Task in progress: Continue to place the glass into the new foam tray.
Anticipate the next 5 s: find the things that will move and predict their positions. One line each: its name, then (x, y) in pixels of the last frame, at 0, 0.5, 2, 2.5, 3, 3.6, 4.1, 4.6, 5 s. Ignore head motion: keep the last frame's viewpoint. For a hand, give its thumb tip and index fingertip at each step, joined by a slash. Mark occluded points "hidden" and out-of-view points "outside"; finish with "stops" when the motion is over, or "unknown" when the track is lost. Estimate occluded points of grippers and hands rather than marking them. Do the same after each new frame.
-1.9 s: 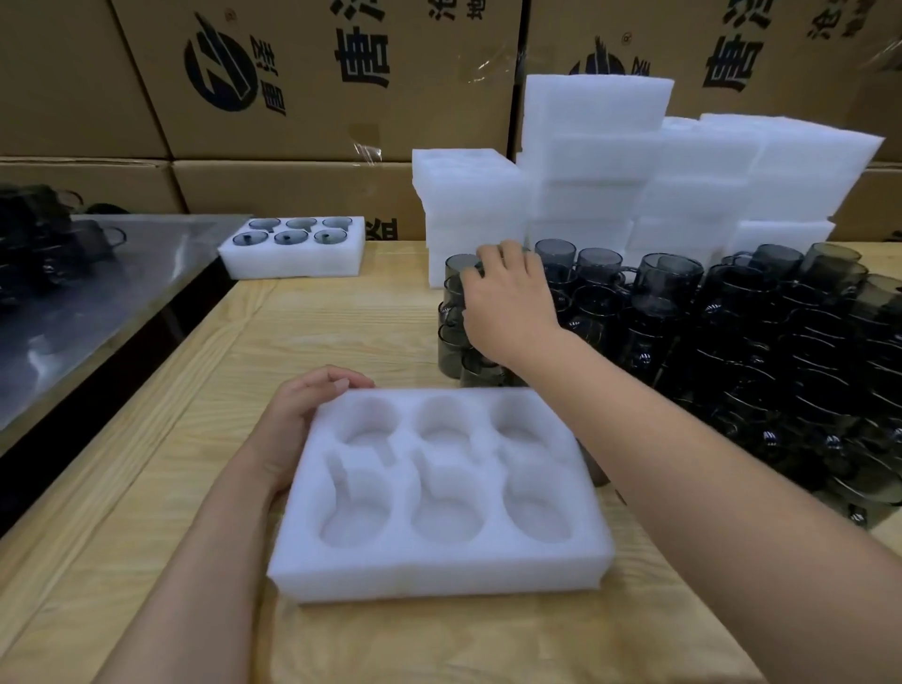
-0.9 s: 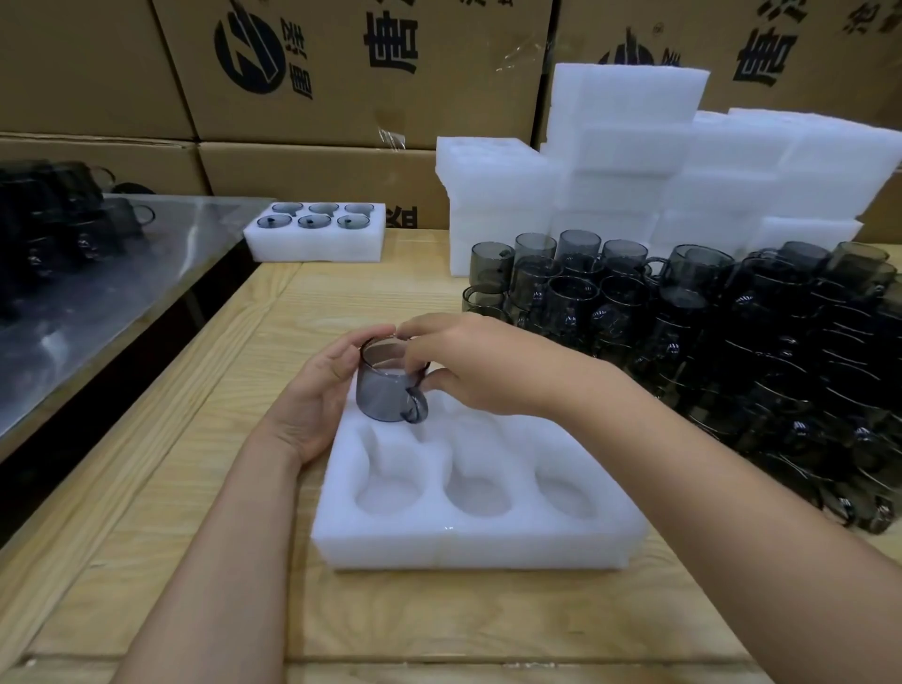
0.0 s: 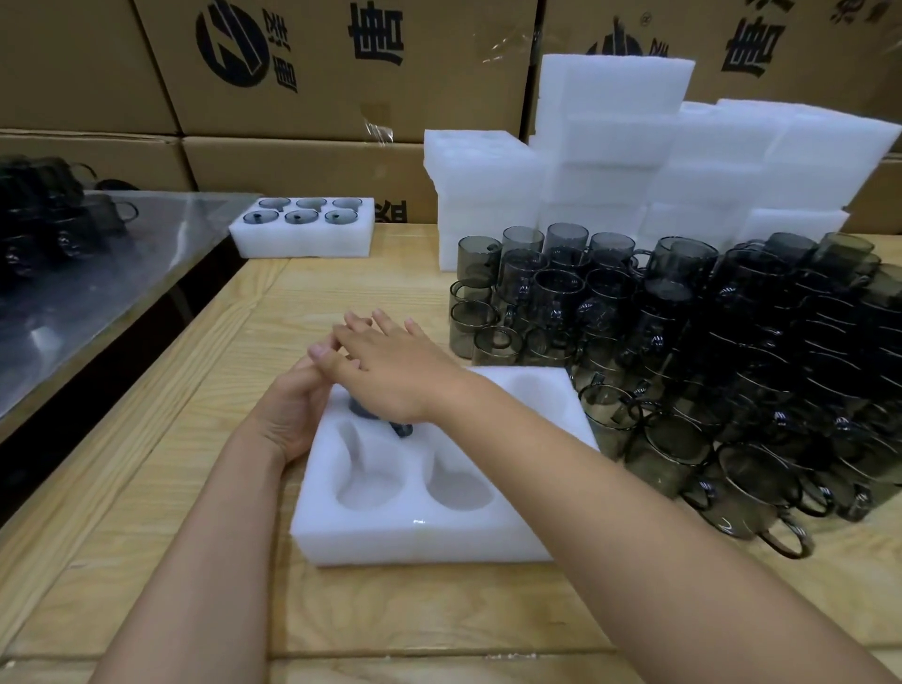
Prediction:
smoky glass mug: (375, 406) hidden (398, 394) stops
smoky glass mug: hidden hidden (458, 380) (460, 385) (471, 413) (456, 397) stops
smoky glass mug: hidden hidden hidden hidden hidden hidden hidden (762, 249) (531, 365)
left hand: (350, 364)/(374, 321) (360, 383)/(384, 341) (352, 361)/(380, 346) (437, 297)/(427, 319) (438, 348)/(414, 359) (335, 346)/(353, 332) (362, 366)/(383, 354) (363, 367)/(383, 355) (378, 377)/(381, 352)
right hand: (315, 349)/(335, 321) (321, 365)/(344, 329) (472, 372)/(470, 383) (476, 310)/(469, 334) (464, 341)/(466, 312) (472, 346)/(467, 349) (714, 227)/(771, 203) (751, 235)/(816, 225) (533, 358)/(519, 308)

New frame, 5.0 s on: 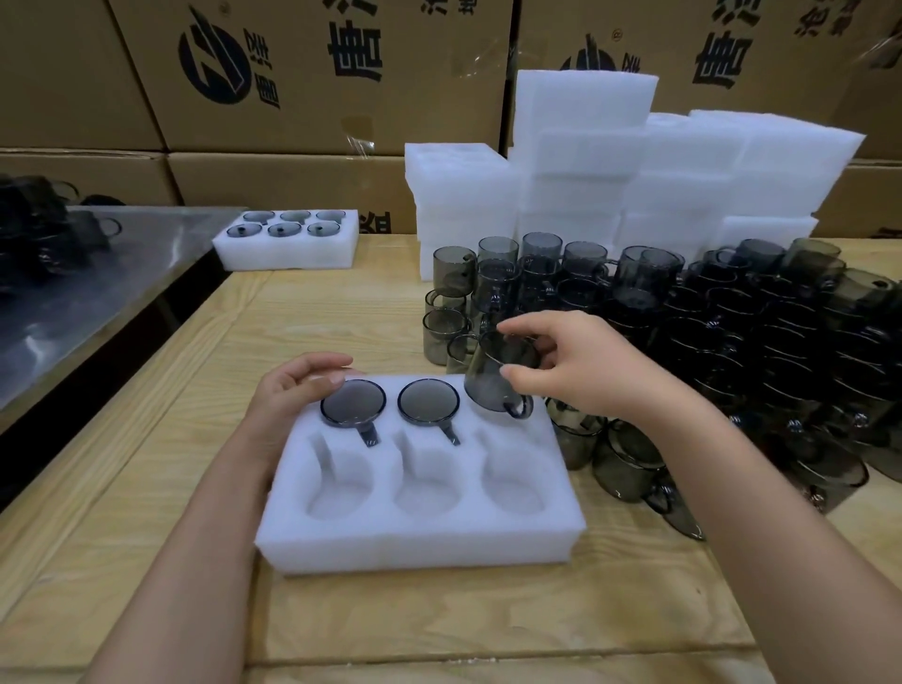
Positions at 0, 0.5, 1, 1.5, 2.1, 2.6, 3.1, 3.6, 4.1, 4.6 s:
white foam tray: (423, 468) (407, 471) (393, 477) (393, 477) (404, 474) stops
smoky glass mug: (499, 374) (496, 392) (476, 408) (474, 412) (492, 408) stops
smoky glass mug: (650, 271) (650, 271) (650, 271) (650, 271) (640, 260) (632, 250) (504, 478) (499, 478) (505, 509) (494, 509)
left hand: (348, 387)/(352, 363) (327, 409)/(350, 374) (415, 315)/(413, 317) (453, 355)/(430, 353) (308, 398)/(328, 367) (312, 399)/(330, 371) (313, 396)/(332, 371) (312, 396)/(332, 370) (568, 375)/(562, 349) (544, 404)/(543, 382)
right hand: (496, 367)/(485, 319) (497, 396)/(472, 353) (473, 347)/(474, 308) (467, 369)/(471, 323) (602, 235)/(611, 187) (607, 253)/(613, 215) (479, 468)/(483, 427) (444, 476)/(485, 429) (459, 431)/(435, 365) (449, 451)/(430, 381)

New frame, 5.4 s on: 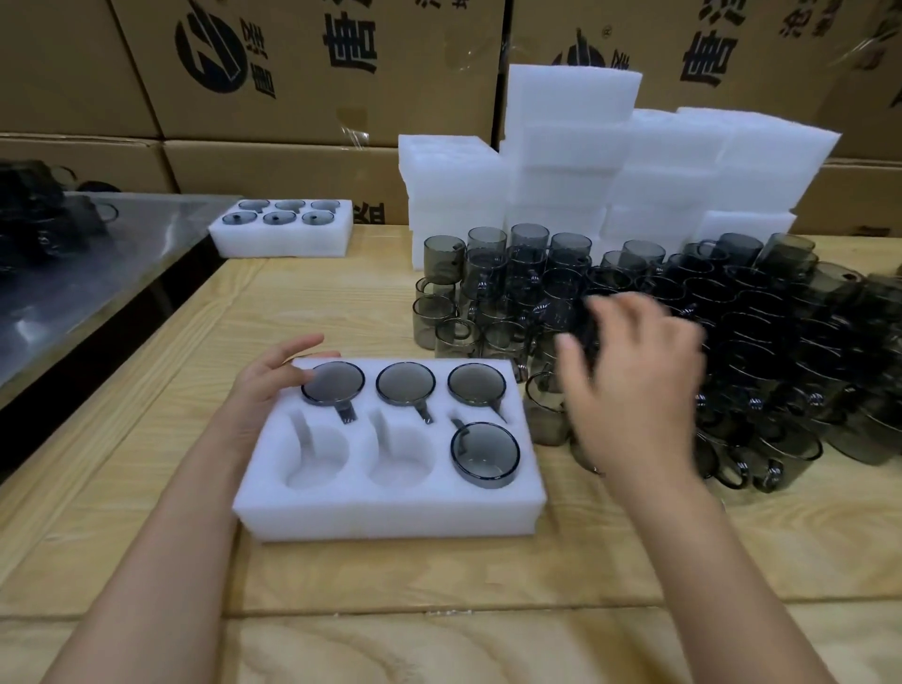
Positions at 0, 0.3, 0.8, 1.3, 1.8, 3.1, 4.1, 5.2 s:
smoky glass mug: hidden hidden (512, 323) (387, 380) (380, 404) (404, 467) (401, 454) (401, 454)
left hand: (311, 376)/(324, 339) (310, 376)/(329, 339) (285, 347)/(288, 314) (367, 387)/(376, 348) (374, 382)/(366, 374) (387, 376)/(384, 350) (315, 383)/(325, 347) (315, 369)/(318, 339)
right hand: (563, 334)/(596, 301) (646, 369)/(690, 362) (520, 338)/(520, 326) (429, 389)/(411, 387) (380, 437)/(378, 350) (406, 400)/(393, 361) (434, 350)/(423, 332) (522, 292)/(504, 269)

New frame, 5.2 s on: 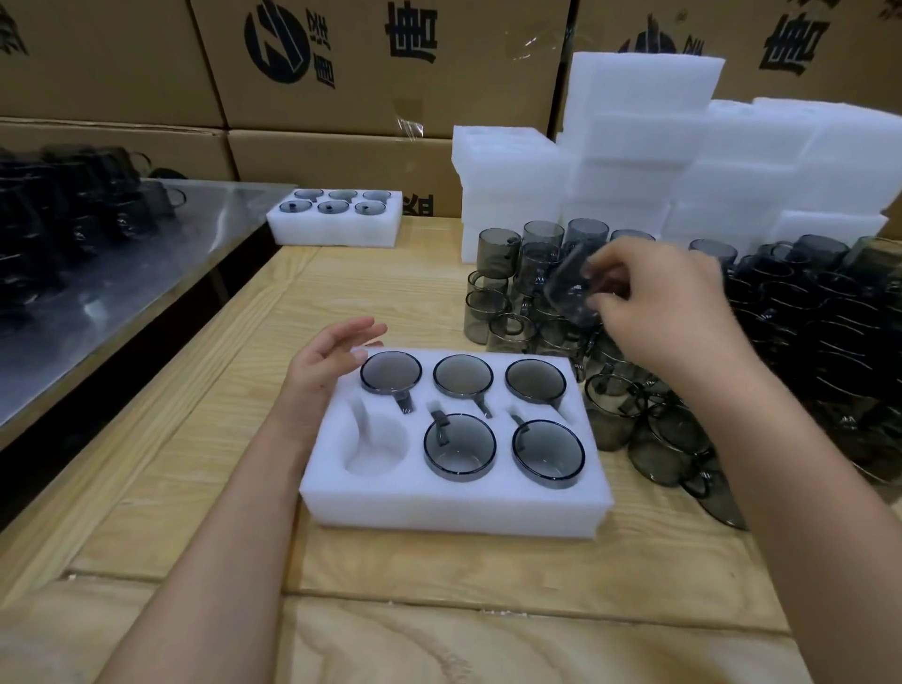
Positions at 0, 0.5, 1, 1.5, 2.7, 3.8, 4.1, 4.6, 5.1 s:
white foam tray: (457, 436) (457, 436) (457, 436) (457, 436) (457, 436) (450, 433) (377, 407) (313, 326) (323, 262)
smoky glass mug: (578, 282) (386, 334) (384, 336) (384, 427) (377, 456) (301, 161) stops
left hand: (372, 357)/(376, 327) (370, 362)/(366, 311) (357, 329)/(385, 323) (329, 320)/(374, 328) (367, 364)/(340, 338) (541, 548)/(513, 449) (463, 477)/(460, 380) (334, 363)/(360, 331) unknown
right hand: (590, 288)/(573, 264) (373, 328)/(375, 315) (380, 347)/(383, 282) (341, 425)/(374, 391) (382, 362)/(395, 336) (589, 336)/(539, 348) (548, 344)/(500, 344) (486, 379)/(461, 378) unknown

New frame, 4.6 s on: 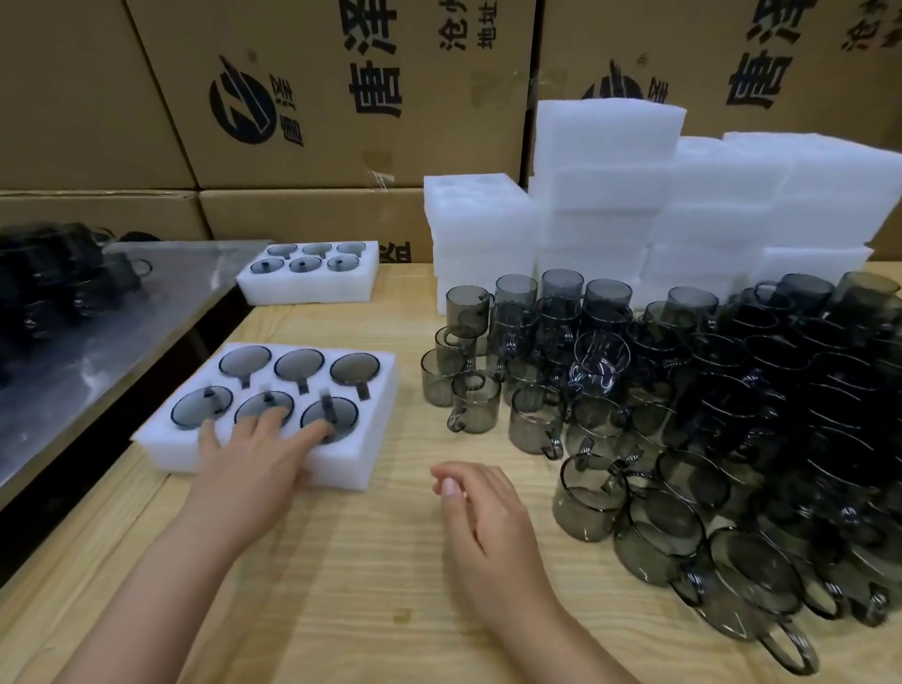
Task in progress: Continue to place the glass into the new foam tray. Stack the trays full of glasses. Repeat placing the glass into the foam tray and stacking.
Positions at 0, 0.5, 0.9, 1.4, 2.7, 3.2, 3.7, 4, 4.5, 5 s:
white foam tray: (275, 405) (289, 330) (297, 285) (305, 240) stops
white foam tray: (481, 207) (481, 207) (481, 207) (481, 207) (309, 474) (367, 520) (422, 506) (432, 511) (444, 510) (442, 521)
smoky glass mug: (599, 361) (599, 361) (599, 361) (599, 361) (599, 361) (599, 361) (599, 361) (595, 352) (550, 327) (336, 441)

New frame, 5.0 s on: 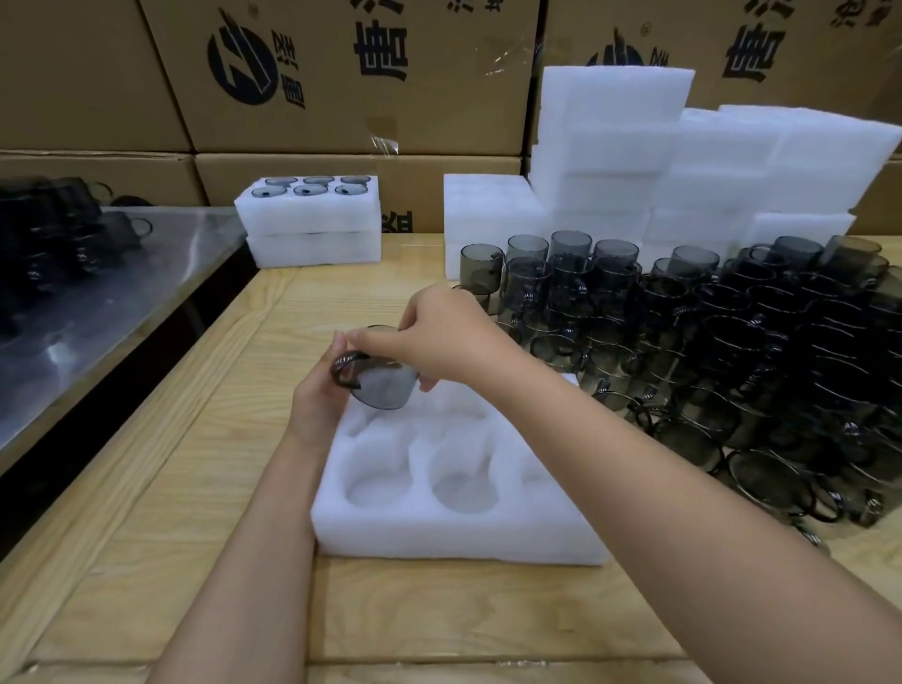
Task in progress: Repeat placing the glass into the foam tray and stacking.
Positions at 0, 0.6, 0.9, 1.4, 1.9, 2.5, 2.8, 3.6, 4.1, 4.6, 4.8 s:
smoky glass mug: (378, 369) (383, 396) (375, 398) (392, 406) (398, 390) stops
smoky glass mug: hidden hidden hidden hidden hidden (515, 279) (481, 348) (460, 388) hidden hidden hidden
left hand: (342, 334)/(399, 347) (369, 364)/(393, 358) (367, 378)/(384, 358) (377, 338)/(394, 355) (372, 380)/(389, 348) (366, 365)/(382, 342) (365, 367)/(380, 336) (448, 394)/(454, 360) (507, 353)/(476, 312) (511, 360)/(453, 324) (477, 346)/(439, 322)
right hand: (347, 335)/(411, 351) (342, 378)/(404, 370) (338, 398)/(383, 372) (384, 348)/(395, 307) (484, 275)/(491, 252) (511, 279)/(517, 271) (478, 349)/(490, 352) (449, 403)/(445, 403) (454, 389)/(449, 315) (454, 391)/(447, 323) (466, 364)/(448, 356)

